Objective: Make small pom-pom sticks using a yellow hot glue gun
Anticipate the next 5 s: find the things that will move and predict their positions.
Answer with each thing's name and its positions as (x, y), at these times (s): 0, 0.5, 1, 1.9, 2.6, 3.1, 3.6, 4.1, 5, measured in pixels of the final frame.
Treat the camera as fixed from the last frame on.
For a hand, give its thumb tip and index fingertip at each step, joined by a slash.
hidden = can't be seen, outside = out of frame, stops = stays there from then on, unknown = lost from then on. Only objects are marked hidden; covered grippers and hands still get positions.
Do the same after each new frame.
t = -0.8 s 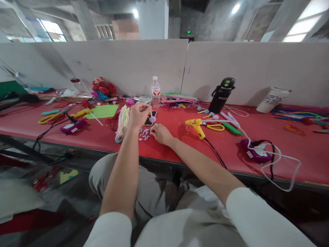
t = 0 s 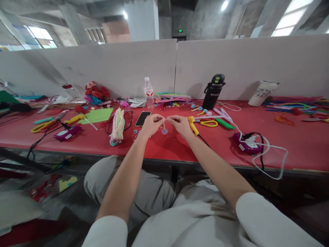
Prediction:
left hand: (166, 119)/(165, 121) (167, 122)/(167, 125) (166, 121)/(167, 123) (162, 116)/(160, 118) (159, 115)/(158, 117) (159, 113)/(158, 115) (160, 114)/(159, 116) stops
right hand: (168, 119)/(167, 118) (168, 120)/(167, 121) (169, 119)/(168, 121) (166, 125)/(165, 126) (165, 127)/(162, 128) (165, 125)/(167, 129) (166, 126)/(166, 129) stops

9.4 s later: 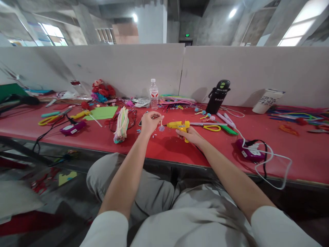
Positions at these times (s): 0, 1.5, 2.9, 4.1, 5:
yellow hot glue gun: (181, 127) (185, 125) (191, 126) stops
purple pom-pom stick: (161, 126) (158, 123) (151, 122) (164, 133) (162, 129)
left hand: (163, 116)/(162, 116) (158, 112)/(157, 113) (153, 112)/(152, 112) (168, 125)/(169, 123) (166, 118)/(164, 118)
right hand: (176, 131)/(178, 135) (181, 129)/(180, 127) (144, 141)/(144, 142) (170, 125)/(172, 122) (171, 128)/(171, 124)

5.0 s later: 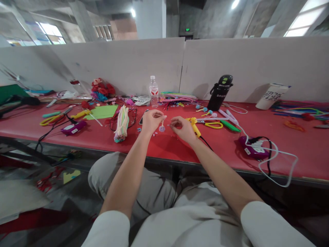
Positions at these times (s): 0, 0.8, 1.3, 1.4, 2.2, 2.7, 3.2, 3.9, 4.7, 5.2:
left hand: (167, 116)/(164, 116) (166, 115)/(163, 116) (163, 110)/(160, 109) (163, 110)/(161, 109) (165, 112)/(164, 112) (165, 113)/(163, 113) (163, 110)/(161, 111) (167, 112)/(165, 112) (161, 110)/(160, 110) (163, 114)/(162, 112)
right hand: (171, 126)/(172, 122) (167, 129)/(166, 126) (169, 123)/(169, 126) (169, 122)/(170, 126) (167, 125)/(168, 127) (167, 127)/(168, 129) (171, 123)/(172, 125) (169, 124)/(176, 126) (173, 126)/(175, 132) (186, 130)/(191, 129)

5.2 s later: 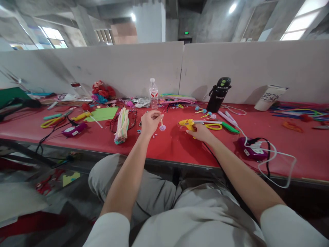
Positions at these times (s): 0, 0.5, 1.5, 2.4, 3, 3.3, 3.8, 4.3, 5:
yellow hot glue gun: (188, 124) (181, 127) (181, 128) (182, 129) (192, 126) stops
purple pom-pom stick: (162, 126) (161, 128) (162, 129) (160, 127) (149, 123) (147, 122) (147, 121) (152, 126) (166, 133)
left hand: (163, 116)/(162, 114) (163, 118)/(162, 117) (164, 118)/(163, 118) (161, 116)/(160, 116) (150, 111)/(148, 110) (147, 109)/(145, 109) (147, 109)/(145, 108) (155, 115)/(154, 114) (170, 124)/(170, 120)
right hand: (186, 132)/(190, 130) (181, 135)/(180, 132) (180, 136)/(179, 134) (183, 135)/(180, 133) (194, 133)/(198, 130) (151, 144)/(148, 144) (142, 140)/(140, 140) (164, 136)/(162, 136) (172, 122)/(169, 124)

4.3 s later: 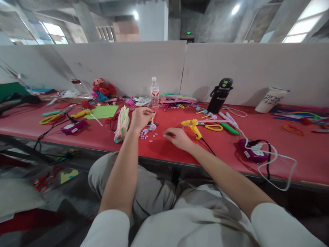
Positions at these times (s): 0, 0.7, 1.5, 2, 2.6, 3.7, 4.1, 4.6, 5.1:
purple pom-pom stick: (153, 126) (167, 133) (169, 135) (166, 131) (164, 130) (166, 129) (167, 129) (167, 129) (164, 127)
left hand: (157, 114)/(155, 113) (172, 124)/(171, 120) (171, 125)/(171, 122) (170, 119)/(168, 119) (169, 119)/(167, 119) (170, 117)/(168, 117) (171, 118)/(169, 117) (173, 118)/(170, 118) (167, 117)/(166, 116)
right hand: (165, 135)/(163, 136) (173, 122)/(171, 124) (174, 125)/(173, 125) (172, 130)/(171, 132) (169, 132)/(168, 133) (168, 130)/(175, 132) (169, 128)/(176, 131) (169, 129)/(176, 131) (188, 129)/(195, 138)

